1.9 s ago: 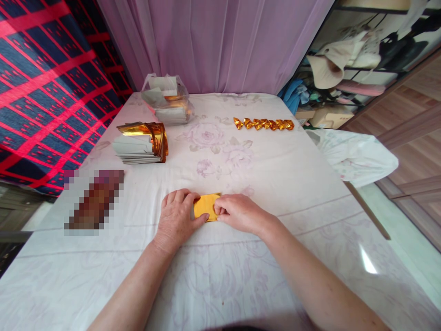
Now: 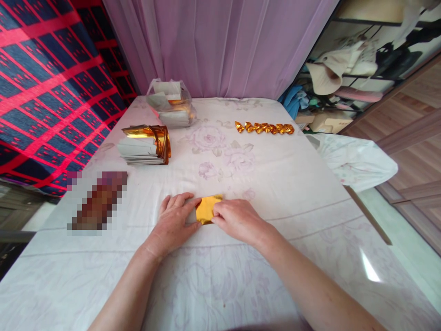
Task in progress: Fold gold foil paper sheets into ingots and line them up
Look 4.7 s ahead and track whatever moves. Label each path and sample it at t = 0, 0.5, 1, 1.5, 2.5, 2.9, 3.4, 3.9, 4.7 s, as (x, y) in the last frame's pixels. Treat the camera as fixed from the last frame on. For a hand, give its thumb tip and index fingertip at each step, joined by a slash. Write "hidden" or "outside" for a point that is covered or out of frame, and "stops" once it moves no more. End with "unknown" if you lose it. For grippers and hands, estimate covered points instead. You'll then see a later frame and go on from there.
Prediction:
gold foil paper sheet: (208, 210) (209, 210) (209, 208) (209, 209) (209, 210) (207, 198) (211, 205) stops
left hand: (196, 220)/(201, 201) (194, 221)/(200, 201) (195, 220)/(200, 200) (194, 219)/(201, 199) (208, 245)/(207, 220) (206, 230)/(206, 210) (208, 237)/(209, 214) (204, 235)/(208, 215) (209, 241)/(209, 214)
right hand: (216, 215)/(218, 221) (222, 223)/(228, 224) (203, 245)/(202, 213) (219, 244)/(219, 214) (218, 240)/(220, 210) (205, 231)/(207, 200) (225, 231)/(220, 205) (222, 240)/(215, 213) (224, 241)/(217, 213)

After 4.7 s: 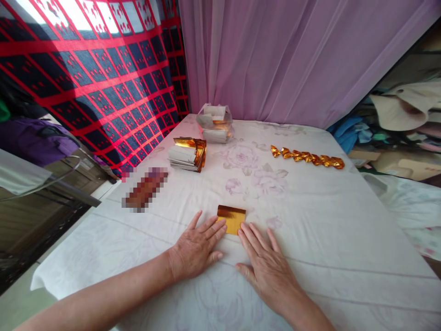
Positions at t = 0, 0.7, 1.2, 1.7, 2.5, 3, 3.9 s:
left hand: (223, 255)/(228, 229) (224, 227)/(228, 215) (220, 226)/(224, 201) (221, 227)/(225, 203) (222, 233)/(220, 225) (222, 227)/(223, 225) (219, 220)/(218, 223)
right hand: (237, 262)/(236, 230) (241, 252)/(238, 232) (216, 239)/(224, 211) (237, 242)/(241, 215) (237, 234)/(236, 231) (240, 231)/(236, 229) (245, 223)/(245, 228)

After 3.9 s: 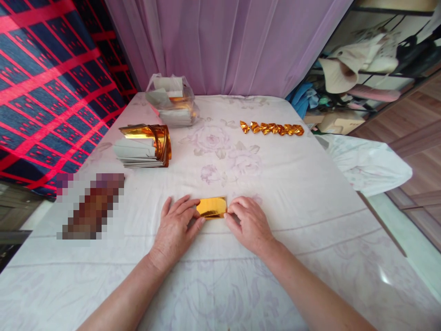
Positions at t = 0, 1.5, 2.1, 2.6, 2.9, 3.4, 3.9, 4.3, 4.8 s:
left hand: (201, 217)/(200, 219) (199, 214)/(196, 220) (199, 214)/(196, 220) (198, 215)/(203, 210) (214, 234)/(222, 222) (220, 239)/(220, 220) stops

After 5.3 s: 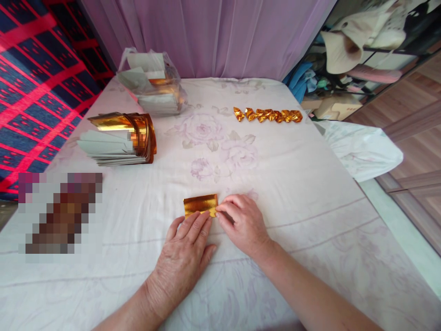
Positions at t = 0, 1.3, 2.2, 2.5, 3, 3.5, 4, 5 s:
left hand: (213, 240)/(212, 219) (212, 247)/(210, 225) (214, 247)/(211, 224) (214, 246)/(210, 225) (215, 246)/(211, 224) (215, 247)/(210, 224) (212, 246)/(208, 225) (193, 244)/(193, 227)
right hand: (219, 210)/(217, 213) (218, 212)/(217, 212) (220, 215)/(208, 219) (221, 215)/(212, 219) (238, 212)/(227, 218) (216, 208)/(210, 208) (212, 213)/(208, 213) (211, 213)/(207, 215)

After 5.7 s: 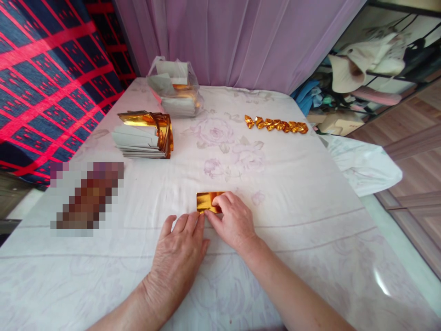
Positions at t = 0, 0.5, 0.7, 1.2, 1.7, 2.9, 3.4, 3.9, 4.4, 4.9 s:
gold foil paper sheet: (210, 202) (210, 203) (211, 203) (212, 203) (211, 203) (215, 201) (218, 203) (218, 206) (222, 213) (219, 217)
left hand: (200, 234)/(204, 217) (201, 235)/(203, 218) (201, 234)/(204, 217) (211, 238)/(208, 214) (203, 233)/(201, 216) (198, 212)/(198, 203) (201, 216)/(204, 204) (200, 215)/(202, 202) (206, 220)/(206, 203) (207, 221)/(204, 216)
right hand: (208, 210)/(213, 208) (220, 209)/(217, 210) (226, 208)/(219, 212) (228, 207)/(222, 211) (229, 207)/(222, 211) (227, 209)/(226, 193) (225, 212)/(224, 193) (227, 209)/(224, 202) (230, 205)/(227, 208) (228, 209)/(225, 208)

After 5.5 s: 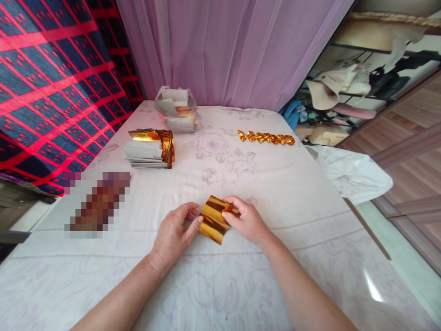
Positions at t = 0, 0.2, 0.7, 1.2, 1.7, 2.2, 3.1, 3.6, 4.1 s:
gold foil paper sheet: (216, 219) (218, 219) (215, 206) (215, 205) (215, 206) (213, 201) stops
left hand: (200, 216)/(199, 210) (201, 220)/(208, 213) (206, 231)/(207, 212) (210, 232)/(208, 211) (208, 230)/(208, 212) (204, 228)/(206, 202) (207, 230)/(210, 207) (222, 242)/(219, 216) (221, 242)/(218, 215)
right hand: (225, 214)/(219, 204) (227, 212)/(217, 201) (221, 197)/(210, 184) (232, 200)/(221, 202) (238, 221)/(222, 213) (225, 207)/(223, 210) (223, 202)/(225, 206) stops

